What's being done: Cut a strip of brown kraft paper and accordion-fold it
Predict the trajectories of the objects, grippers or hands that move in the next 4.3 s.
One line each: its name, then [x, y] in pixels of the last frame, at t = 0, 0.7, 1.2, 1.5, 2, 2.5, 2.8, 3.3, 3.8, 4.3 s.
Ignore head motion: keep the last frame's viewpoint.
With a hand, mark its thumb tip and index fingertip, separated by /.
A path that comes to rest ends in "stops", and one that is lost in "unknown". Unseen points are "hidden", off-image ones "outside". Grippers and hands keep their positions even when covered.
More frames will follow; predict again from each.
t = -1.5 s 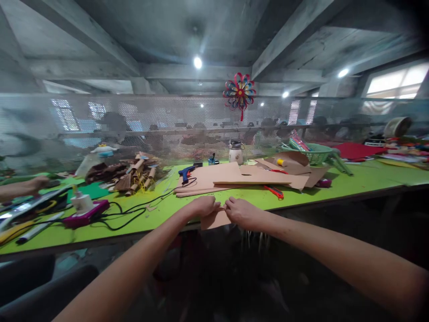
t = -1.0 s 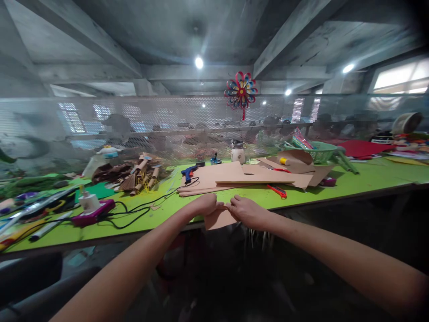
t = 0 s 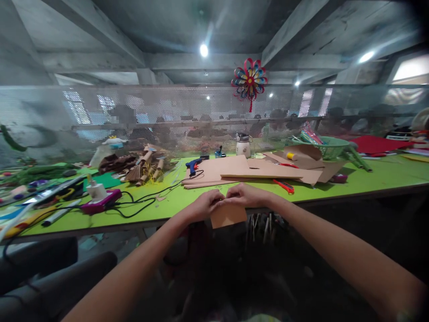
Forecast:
pleated brown kraft paper strip: [228, 214] [228, 213] [230, 207] [239, 213] [230, 196] [228, 208] stops
left hand: [225, 202]/[226, 204] [218, 203]/[216, 209] [217, 200]/[218, 204] [227, 213]/[234, 211] [229, 203]/[234, 206] [228, 200]/[221, 204] [226, 200]/[226, 201] [226, 199]/[226, 199] [223, 199]/[225, 202] [222, 201]/[225, 203]
right hand: [227, 202]/[228, 203] [233, 198]/[230, 201] [242, 187]/[231, 184] [250, 208]/[230, 193] [239, 191]/[236, 194] [226, 201]/[230, 202] [229, 200]/[232, 202] [228, 200]/[232, 202] [235, 200]/[240, 204] [242, 203]/[240, 207]

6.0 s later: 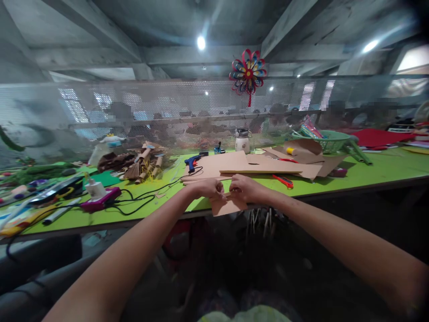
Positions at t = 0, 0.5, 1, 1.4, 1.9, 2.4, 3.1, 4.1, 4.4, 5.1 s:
pleated brown kraft paper strip: [227, 205] [241, 204] [234, 218] [236, 198] [227, 206] stops
left hand: [227, 202]/[221, 197] [226, 205]/[234, 198] [246, 204]/[247, 220] [213, 179]/[215, 176] [221, 194]/[223, 196] [221, 196]/[222, 197] [228, 198]/[225, 202] [216, 201]/[213, 209] [216, 204]/[217, 207] [218, 208]/[216, 212]
right hand: [233, 194]/[232, 195] [250, 201]/[232, 189] [242, 211]/[234, 209] [235, 190]/[236, 193] [227, 197]/[227, 199] [230, 198]/[230, 198] [230, 199]/[231, 199] [237, 202]/[238, 203] [238, 203]/[238, 204] [233, 200]/[233, 202]

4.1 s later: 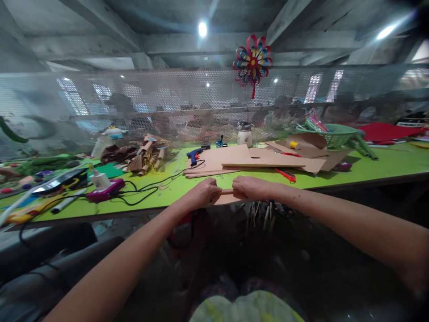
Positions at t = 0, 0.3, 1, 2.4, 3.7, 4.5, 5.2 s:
pleated brown kraft paper strip: [227, 197] [227, 197] [226, 198] [229, 200] [235, 201] [239, 207] [240, 202]
left hand: [217, 194]/[215, 201] [218, 196]/[219, 199] [220, 200]/[218, 203] [230, 192]/[225, 194] [231, 198]/[232, 202] [236, 214]/[242, 210] [217, 186]/[219, 185]
right hand: [239, 195]/[240, 196] [240, 195]/[240, 197] [235, 192]/[235, 194] [241, 193]/[236, 180] [247, 176]/[239, 182] [241, 213]/[233, 208] [237, 198]/[239, 197]

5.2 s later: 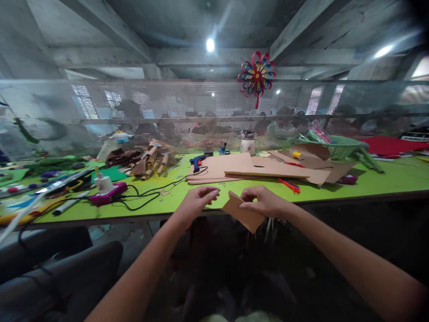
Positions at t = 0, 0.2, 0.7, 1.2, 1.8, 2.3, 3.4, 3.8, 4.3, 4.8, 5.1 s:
pleated brown kraft paper strip: [243, 212] [239, 208] [233, 205] [230, 203] [231, 204] [231, 204] [231, 203] [233, 204] [233, 205] [234, 204] [231, 202]
left hand: [222, 194]/[223, 193] [233, 197]/[235, 192] [225, 196]/[226, 200] stops
right hand: [240, 207]/[243, 207] [232, 201]/[235, 201] [235, 200]/[236, 200] [234, 199]/[232, 199] [235, 199]/[237, 201] [238, 200]/[240, 201] [238, 204]/[241, 205] [245, 208]/[245, 208] [243, 214]/[238, 208] [244, 202]/[238, 200] [248, 194]/[239, 186]

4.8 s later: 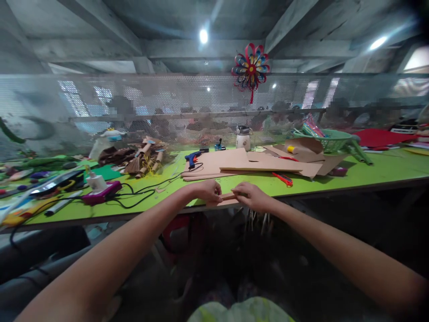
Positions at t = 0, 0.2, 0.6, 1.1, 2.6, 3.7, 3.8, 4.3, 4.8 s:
pleated brown kraft paper strip: [228, 199] [224, 197] [237, 222] [232, 212] [223, 195] [224, 198] stops
left hand: [221, 201]/[219, 198] [222, 199]/[220, 197] [223, 226]/[232, 219] [241, 210]/[252, 215] [221, 192]/[218, 193] [224, 194]/[224, 194] [225, 194]/[224, 195] [221, 194]/[219, 199] [223, 195]/[219, 200]
right hand: [237, 197]/[231, 195] [241, 188]/[233, 181] [249, 226]/[221, 203] [237, 215]/[228, 210] [226, 193]/[226, 194] [230, 192]/[229, 195] [231, 192]/[230, 195] [229, 195]/[233, 196] [228, 197]/[232, 196]

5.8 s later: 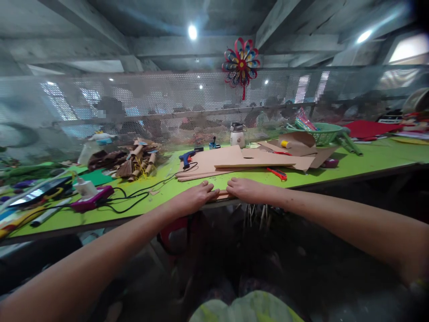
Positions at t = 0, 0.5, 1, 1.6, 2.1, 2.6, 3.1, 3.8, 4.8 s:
pleated brown kraft paper strip: [223, 194] [224, 196] [222, 196] [222, 194] [220, 188] [221, 188] [218, 192] [219, 207] [215, 190]
right hand: [233, 194]/[232, 195] [240, 201]/[235, 199] [231, 192]/[232, 195] [227, 192]/[226, 193] [226, 189]/[229, 187] [228, 192]/[224, 189] [226, 188]/[225, 190] [223, 217]/[212, 213] [219, 191]/[220, 192]

